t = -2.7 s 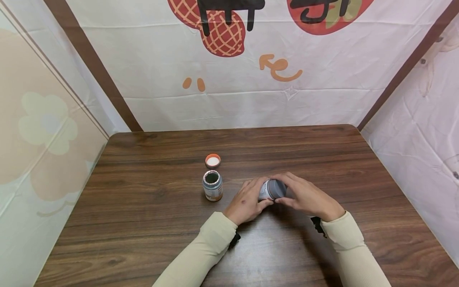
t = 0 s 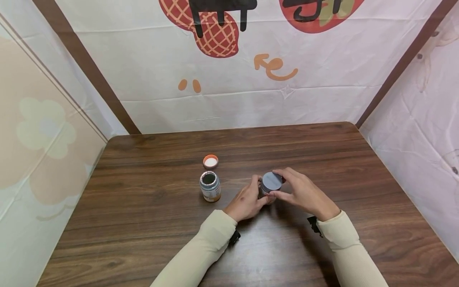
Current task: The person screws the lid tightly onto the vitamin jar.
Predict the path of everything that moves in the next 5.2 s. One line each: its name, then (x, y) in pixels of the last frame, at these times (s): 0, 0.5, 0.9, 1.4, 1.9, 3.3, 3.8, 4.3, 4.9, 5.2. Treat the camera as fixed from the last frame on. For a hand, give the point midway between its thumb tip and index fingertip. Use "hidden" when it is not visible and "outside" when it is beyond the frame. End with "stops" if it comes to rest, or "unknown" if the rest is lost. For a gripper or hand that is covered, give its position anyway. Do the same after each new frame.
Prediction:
large vitamin jar with gray lid: (270, 185) (277, 180) (286, 176) (293, 172) (296, 170) stops
left hand: (260, 187) (266, 183) (272, 181) (278, 177) (280, 176) (248, 214) (224, 221) (200, 223) (192, 200) (195, 192)
right hand: (262, 183) (271, 177) (279, 171) (287, 165) (291, 163) (273, 184) (259, 185) (251, 181) (236, 175) (228, 174)

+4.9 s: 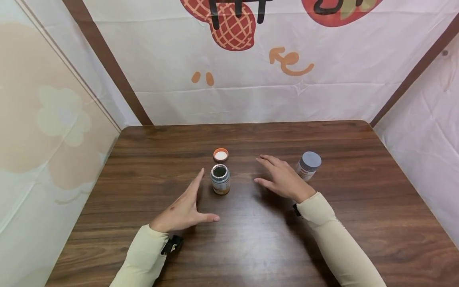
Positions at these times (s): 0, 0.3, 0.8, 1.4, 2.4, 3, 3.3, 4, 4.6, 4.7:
small gray vitamin jar: (220, 180) (220, 180) (221, 180) (220, 178) (221, 179) (223, 180) (225, 179) (229, 178) stops
gray lid with orange and white inside: (221, 155) (221, 155) (221, 155) (221, 155) (228, 161) (237, 166) (242, 167) (249, 172) stops
left hand: (203, 191) (206, 184) (213, 175) (215, 175) (215, 177) (218, 178) (220, 178) (224, 177) (227, 178) (228, 178)
right hand: (246, 169) (238, 168) (225, 164) (219, 161) (222, 169) (228, 173) (231, 168) (237, 173) stops

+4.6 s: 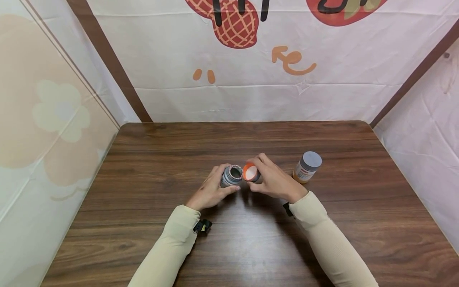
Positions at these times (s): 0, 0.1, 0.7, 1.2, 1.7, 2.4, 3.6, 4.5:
gray lid with orange and white inside: (251, 173) (251, 171) (244, 173) stops
right hand: (239, 173) (239, 172) (234, 173) (229, 174) stops

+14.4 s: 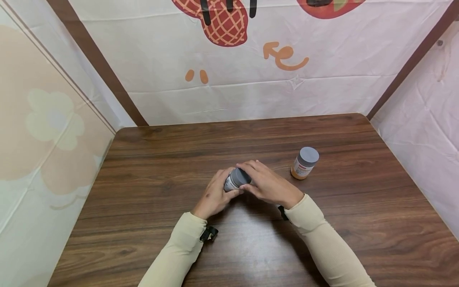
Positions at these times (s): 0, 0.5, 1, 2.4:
small gray vitamin jar: (232, 183) (231, 182) (226, 176) (222, 172)
gray lid with orange and white inside: (241, 177) (239, 174) (226, 165) (220, 161)
left hand: (231, 180) (228, 178) (220, 170) (214, 166)

